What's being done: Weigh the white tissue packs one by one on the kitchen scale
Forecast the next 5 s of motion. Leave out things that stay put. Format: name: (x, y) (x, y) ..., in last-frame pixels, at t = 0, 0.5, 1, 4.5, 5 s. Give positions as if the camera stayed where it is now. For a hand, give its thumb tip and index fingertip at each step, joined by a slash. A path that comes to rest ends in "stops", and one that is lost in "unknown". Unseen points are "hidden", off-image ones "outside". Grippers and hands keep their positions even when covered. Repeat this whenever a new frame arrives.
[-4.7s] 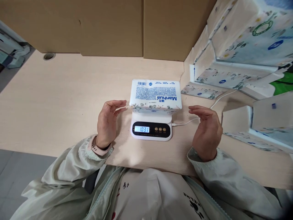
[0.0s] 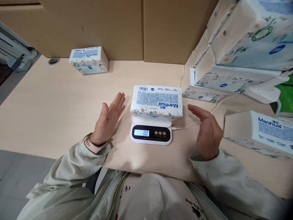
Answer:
white floral Manhua tissue pack: (261, 133) (261, 133) (261, 133) (271, 136) (165, 106)
left hand: (102, 99)/(124, 91) (106, 102)/(128, 95) (104, 101)/(126, 93) unknown
right hand: (203, 119)/(192, 106) (209, 121)/(190, 115) (212, 124)/(190, 119) outside (194, 129)/(196, 100)

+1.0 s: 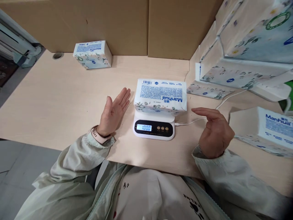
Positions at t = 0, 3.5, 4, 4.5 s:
white floral Manhua tissue pack: (264, 130) (278, 133) (169, 100) (160, 97)
right hand: (217, 119)/(194, 113) outside (198, 123)/(202, 94) (220, 115)/(212, 98)

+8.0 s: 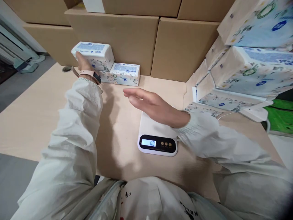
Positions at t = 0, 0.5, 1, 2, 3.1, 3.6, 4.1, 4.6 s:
white floral Manhua tissue pack: (254, 72) (254, 72) (226, 89) (163, 117) stops
right hand: (124, 99)/(117, 92) (251, 88)/(225, 74) (249, 133)/(273, 95) (209, 131)/(203, 120) (219, 134)/(203, 131) (221, 136)/(197, 135) (218, 137)/(195, 136) (209, 137)/(190, 135)

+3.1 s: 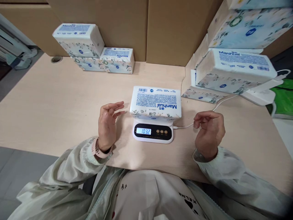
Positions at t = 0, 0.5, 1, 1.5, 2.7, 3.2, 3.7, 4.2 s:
white floral Manhua tissue pack: (156, 103) (156, 103) (156, 103) (156, 103) (116, 44) (112, 39) stops
white floral Manhua tissue pack: (236, 71) (236, 71) (236, 71) (236, 71) (236, 71) (236, 71) (235, 61) (158, 99)
left hand: (105, 109)/(116, 107) (108, 110)/(116, 108) (109, 111)/(115, 109) (114, 112)/(121, 110) (121, 53)/(104, 39) (171, 38)/(171, 39) (208, 49)/(211, 70) (121, 109)/(139, 98)
right hand: (215, 118)/(199, 116) (217, 119)/(193, 120) (215, 120)/(191, 122) (205, 121)/(185, 120) (125, 54)/(131, 45) (272, 55)/(244, 42) unknown

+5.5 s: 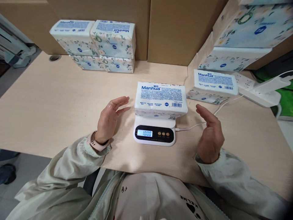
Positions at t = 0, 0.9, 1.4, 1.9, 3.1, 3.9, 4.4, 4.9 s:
white floral Manhua tissue pack: (161, 100) (161, 100) (122, 69) outside (52, 9) stops
white floral Manhua tissue pack: (212, 87) (212, 87) (212, 87) (212, 87) (237, 77) (159, 101) stops
left hand: (111, 101)/(126, 99) (117, 103)/(128, 101) (96, 66)/(107, 62) outside (219, 60)/(227, 72) (92, 107)/(101, 92) (112, 99)/(115, 86) (107, 100)/(115, 92)
right hand: (204, 128)/(196, 111) (201, 123)/(187, 113) (144, 103)/(141, 60) (77, 56)/outside unknown

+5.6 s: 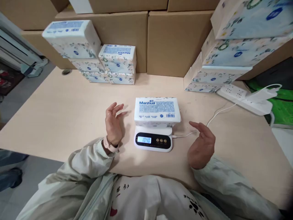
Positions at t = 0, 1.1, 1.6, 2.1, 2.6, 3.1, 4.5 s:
white floral Manhua tissue pack: (157, 112) (157, 112) (149, 93) (114, 43) (110, 41) stops
white floral Manhua tissue pack: (255, 18) (255, 18) (255, 18) (255, 18) (255, 18) hidden (157, 112)
left hand: (109, 112)/(116, 105) (124, 125)/(126, 115) (133, 111)/(126, 86) (114, 55)/(105, 40) (158, 36)/(156, 21) unknown
right hand: (202, 143)/(192, 124) (191, 138)/(182, 120) (161, 113)/(161, 89) (121, 55)/(128, 36) (282, 17)/outside unknown

